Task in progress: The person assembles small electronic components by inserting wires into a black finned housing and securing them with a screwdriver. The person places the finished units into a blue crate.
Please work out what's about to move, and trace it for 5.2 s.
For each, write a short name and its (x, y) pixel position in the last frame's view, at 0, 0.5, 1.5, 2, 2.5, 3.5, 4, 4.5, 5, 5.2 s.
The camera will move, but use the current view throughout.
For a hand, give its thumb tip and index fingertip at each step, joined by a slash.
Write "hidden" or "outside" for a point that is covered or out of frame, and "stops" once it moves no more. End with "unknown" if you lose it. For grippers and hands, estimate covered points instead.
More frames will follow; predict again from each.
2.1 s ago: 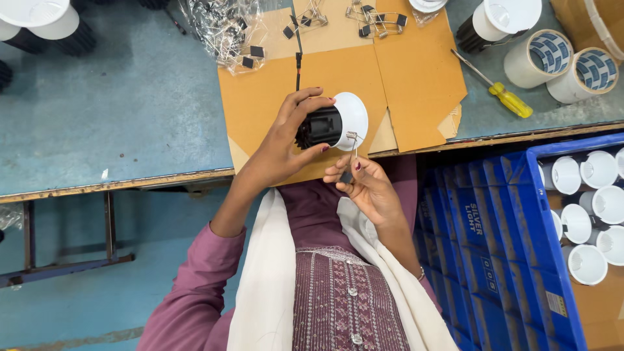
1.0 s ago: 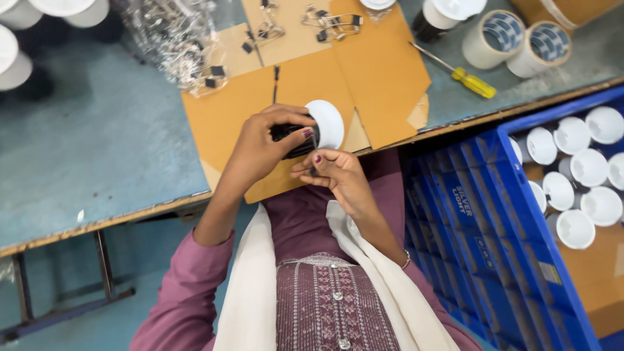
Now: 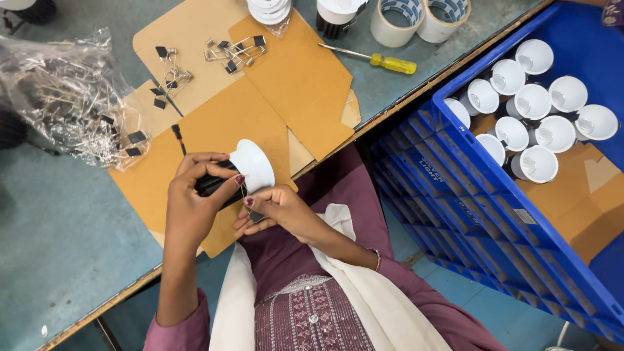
black finned housing with white rim: (235, 173) (239, 169) (230, 173) (235, 165) (239, 160) (244, 165) (247, 178) (241, 170) (243, 175) (241, 176)
metal spring clip with black tip: (249, 198) (255, 185) (258, 186) (252, 185) (251, 175) (252, 158) (255, 171) (252, 171) (253, 178) (253, 177)
left hand: (239, 181)/(234, 174) (247, 189)/(237, 163) (240, 197)/(218, 165) (243, 168)/(231, 161) (237, 164)/(232, 154) (241, 163)/(237, 154) (245, 175)/(243, 167) (237, 176)/(235, 162) (240, 184)/(238, 167) (240, 182)/(239, 167)
right hand: (249, 198)/(241, 216) (261, 193)/(255, 197) (259, 190)/(256, 202) (250, 187)/(253, 200) (259, 184)/(261, 171) (252, 165)/(240, 141) (262, 179)/(251, 156) (254, 180)/(244, 147) (260, 186)/(248, 160) (258, 183)/(243, 160)

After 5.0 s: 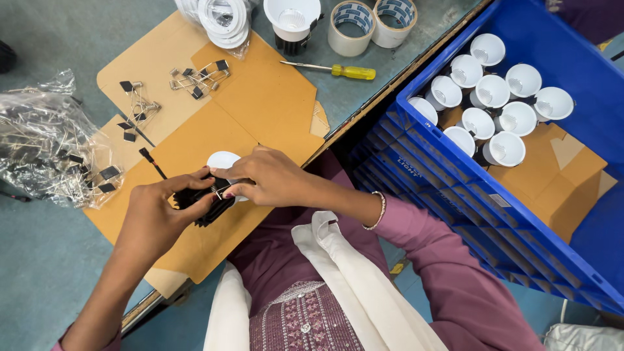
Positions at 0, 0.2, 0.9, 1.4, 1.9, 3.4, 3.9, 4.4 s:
metal spring clip with black tip: (221, 191) (221, 191) (221, 186) (221, 185) (222, 184) (235, 190) stops
left hand: (209, 199)/(206, 182) (208, 197)/(206, 182) (209, 197)/(206, 182) (210, 195)/(204, 181) (211, 195)/(206, 184) (223, 196)/(218, 179) stops
right hand: (229, 198)/(215, 174) (227, 196)/(210, 175) (230, 192)/(219, 178) (229, 186)/(221, 177) (234, 177)/(231, 172) (241, 199)/(228, 171) (240, 203)/(228, 176) (238, 197)/(223, 170)

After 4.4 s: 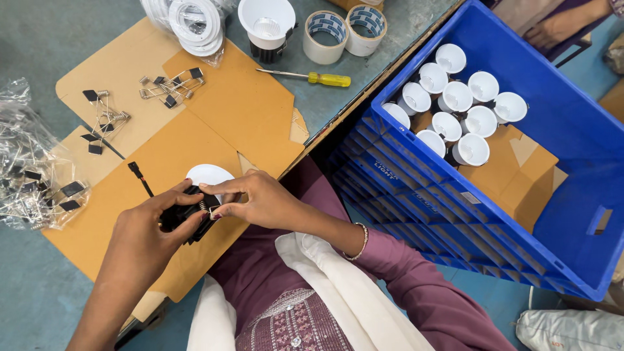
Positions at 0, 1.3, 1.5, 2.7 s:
metal spring clip with black tip: (212, 208) (207, 209) (207, 210) (197, 198)
left hand: (198, 218)/(192, 200) (193, 219)/(190, 201) (196, 218)/(192, 199) (186, 209)/(178, 193)
right hand: (217, 215)/(200, 187) (212, 215)/(198, 191) (213, 211)/(197, 194) (207, 199)/(196, 190)

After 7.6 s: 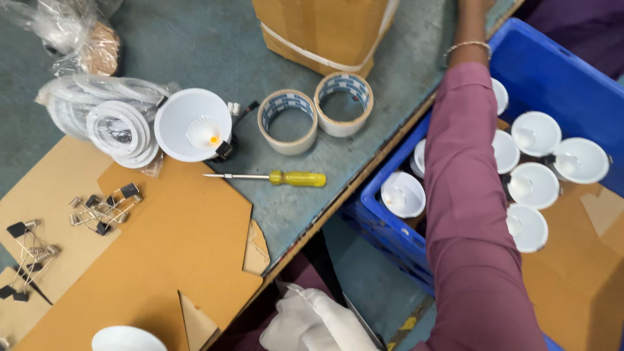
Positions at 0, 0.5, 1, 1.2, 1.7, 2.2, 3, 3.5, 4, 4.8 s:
small plastic bag of white discs: hidden hidden outside (449, 10) (297, 302) outside (256, 259) (266, 109) hidden hidden

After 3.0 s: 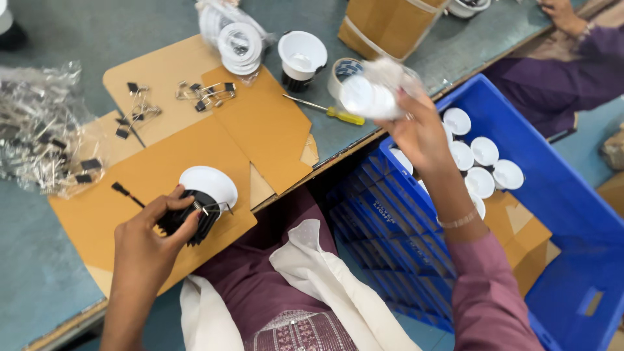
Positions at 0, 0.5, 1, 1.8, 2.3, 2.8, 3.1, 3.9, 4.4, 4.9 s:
black finned housing with white rim: (198, 205) (202, 209) (198, 206) (190, 211) (192, 213) (188, 215) (189, 213) (210, 213) (215, 193) (220, 175)
small plastic bag of white discs: (376, 91) (373, 50) hidden hidden hidden hidden hidden hidden hidden hidden
left hand: (195, 215)/(186, 202) (198, 219)/(188, 206) (195, 217)/(185, 202) (194, 217)/(184, 204) (197, 218)/(189, 208) (194, 220)/(184, 209) (193, 217)/(184, 209) (203, 194)/(203, 187) (254, 158)/(247, 156) (348, 171)/(348, 162)
right hand: (403, 98)/(398, 77) (392, 51)/(386, 46) (292, 32)/(290, 34) (223, 220)/(228, 216) (218, 215)/(205, 189) (211, 207)/(188, 199) (209, 203)/(189, 196) (223, 209)/(228, 201) (232, 203)/(234, 191) (239, 207)/(241, 190)

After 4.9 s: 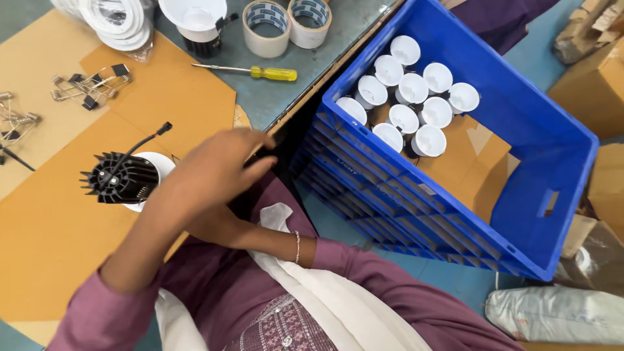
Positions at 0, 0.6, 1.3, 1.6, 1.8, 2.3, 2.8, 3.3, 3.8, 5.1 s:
black finned housing with white rim: (132, 179) (136, 178) (124, 203) (117, 205) (119, 206) (138, 208) (142, 208) (137, 200) (138, 185) (114, 196)
metal spring clip with black tip: hidden (155, 188) (147, 213) (134, 217) (137, 217) (143, 215) (150, 213) (146, 212) hidden hidden
yellow-handled screwdriver: (255, 71) (251, 75) (31, 184) (26, 185) (25, 193) (3, 174) outside outside outside (85, 251)
left hand: (274, 153)/(274, 141) (290, 80)/(292, 73) outside outside outside outside/(47, 193) outside/(56, 172) outside/(38, 169) outside (135, 205)/(80, 173)
right hand: (166, 210)/(165, 190) (180, 211)/(179, 202) (145, 225)/(164, 217) (138, 223)/(148, 214) (141, 223)/(149, 213) (145, 222)/(146, 212) (156, 212)/(149, 205) (151, 211)/(155, 206) (136, 208)/(142, 159) (115, 96)/(85, 89)

